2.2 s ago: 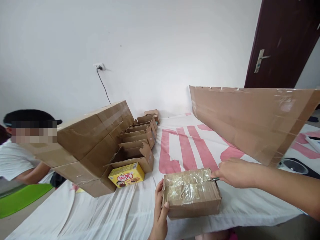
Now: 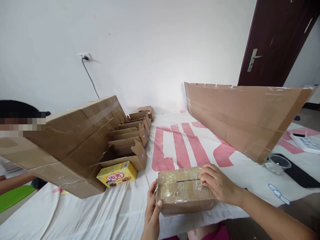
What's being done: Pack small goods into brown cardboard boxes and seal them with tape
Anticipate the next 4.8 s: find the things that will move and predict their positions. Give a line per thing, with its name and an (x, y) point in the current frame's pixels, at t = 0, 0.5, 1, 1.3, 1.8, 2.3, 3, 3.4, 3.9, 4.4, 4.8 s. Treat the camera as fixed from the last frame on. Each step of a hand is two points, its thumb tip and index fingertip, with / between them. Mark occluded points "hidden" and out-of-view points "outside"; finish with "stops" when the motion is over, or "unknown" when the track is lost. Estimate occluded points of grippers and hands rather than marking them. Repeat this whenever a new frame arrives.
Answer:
green utility knife: (242, 191) (242, 191) (242, 191) (242, 191) (242, 191) (225, 187) (224, 185) (229, 185) (208, 205) (204, 203) (203, 207)
crumpled scrap of clear tape: hidden (214, 177) (241, 173) (253, 202) hidden hidden hidden hidden hidden hidden hidden
left hand: (159, 199)/(162, 185) (159, 198)/(161, 186) (158, 198)/(157, 182) (158, 198)/(156, 182) (158, 200)/(159, 186) (159, 202)/(165, 195) (160, 195)/(164, 190) (160, 194)/(164, 191) (159, 195)/(163, 188) stops
right hand: (205, 180)/(204, 187) (218, 179)/(218, 185) (237, 172)/(238, 176) (256, 218)/(260, 214) (253, 194)/(251, 186) (226, 185)/(225, 187) (230, 188)/(223, 181) (232, 193)/(226, 178) (229, 205)/(209, 203) (223, 201)/(204, 200) (221, 206)/(205, 202)

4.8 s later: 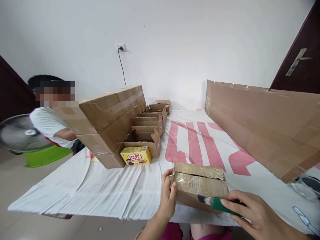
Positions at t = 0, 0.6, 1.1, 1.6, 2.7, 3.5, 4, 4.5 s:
small brown cardboard box with torn flaps: (199, 185) (199, 188) (200, 189) (199, 185) (201, 184) (201, 183) (205, 189) (208, 194)
green utility knife: (222, 204) (219, 202) (228, 181) (182, 187) (217, 160) (260, 223) (258, 205) (255, 196)
left hand: (174, 181)/(178, 177) (173, 180)/(177, 174) (173, 180)/(177, 175) (173, 181)/(177, 174) (177, 182)/(180, 179) (178, 183)/(179, 180) (181, 193)/(186, 197) (186, 200)/(190, 183)
right hand: (237, 210)/(220, 201) (231, 208)/(218, 199) (230, 189)/(222, 176) (193, 192)/(181, 182) (221, 169)/(219, 159) (270, 233)/(259, 219) (260, 212)/(257, 204) (258, 202)/(257, 196)

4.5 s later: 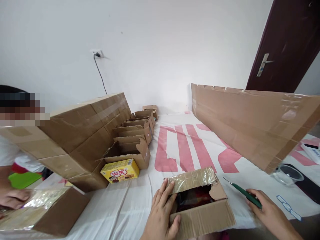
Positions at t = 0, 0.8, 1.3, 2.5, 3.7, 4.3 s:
green utility knife: (245, 193) (239, 195) (239, 190) (194, 175) (191, 177) (192, 181)
left hand: (178, 215)/(180, 194) (178, 222)/(180, 202) (176, 218)/(178, 196) (177, 210)/(176, 189) (168, 179)/(171, 180) (164, 172)/(165, 173)
right hand: (247, 199)/(246, 192) (241, 200)/(239, 192) (243, 195)/(239, 185) (203, 172)/(192, 172) (201, 177)/(193, 174) (202, 181)/(194, 177)

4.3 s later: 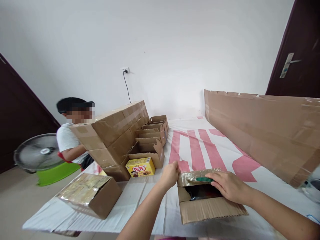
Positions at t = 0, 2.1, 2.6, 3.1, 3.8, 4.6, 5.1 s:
small brown cardboard box with torn flaps: (207, 195) (206, 186) (206, 186) (206, 186) (206, 189) (186, 156) (182, 153)
green utility knife: (203, 179) (241, 181) stops
red snack bag: (202, 193) (202, 193) (202, 193) (202, 193) (203, 190) (210, 147) (204, 195)
left hand: (177, 171)/(179, 171) (177, 209)/(174, 213) unknown
right hand: (212, 181)/(205, 177) (228, 208)/(224, 206) (231, 233)/(232, 238) (275, 215)/(267, 200) (216, 192)/(205, 183) (217, 145)/(218, 152) (219, 199)/(215, 198)

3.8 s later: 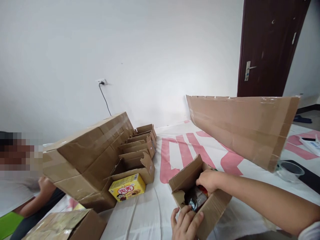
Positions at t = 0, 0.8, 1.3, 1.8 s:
small brown cardboard box with torn flaps: (200, 195) (176, 163) (172, 162) (172, 162)
red snack bag: (197, 196) (193, 151) (198, 201) (198, 189)
left hand: (194, 220)/(201, 214) (157, 176)/(163, 171) (172, 197)/(172, 188) (184, 185)/(184, 185)
right hand: (209, 195)/(198, 188) (202, 148)/(204, 154) (213, 201)/(210, 201) (208, 187)/(204, 178)

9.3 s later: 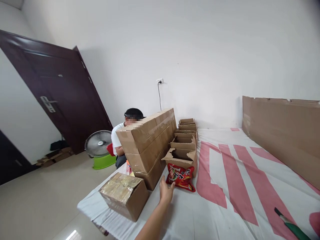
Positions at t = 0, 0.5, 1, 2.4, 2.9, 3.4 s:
brown cardboard box covered in shiny tape: (124, 195) (124, 195) (147, 215) outside outside outside
left hand: (175, 183)/(167, 175) (135, 194)/(132, 190) (127, 204)/(125, 208) outside outside/(195, 225) outside/(207, 233)

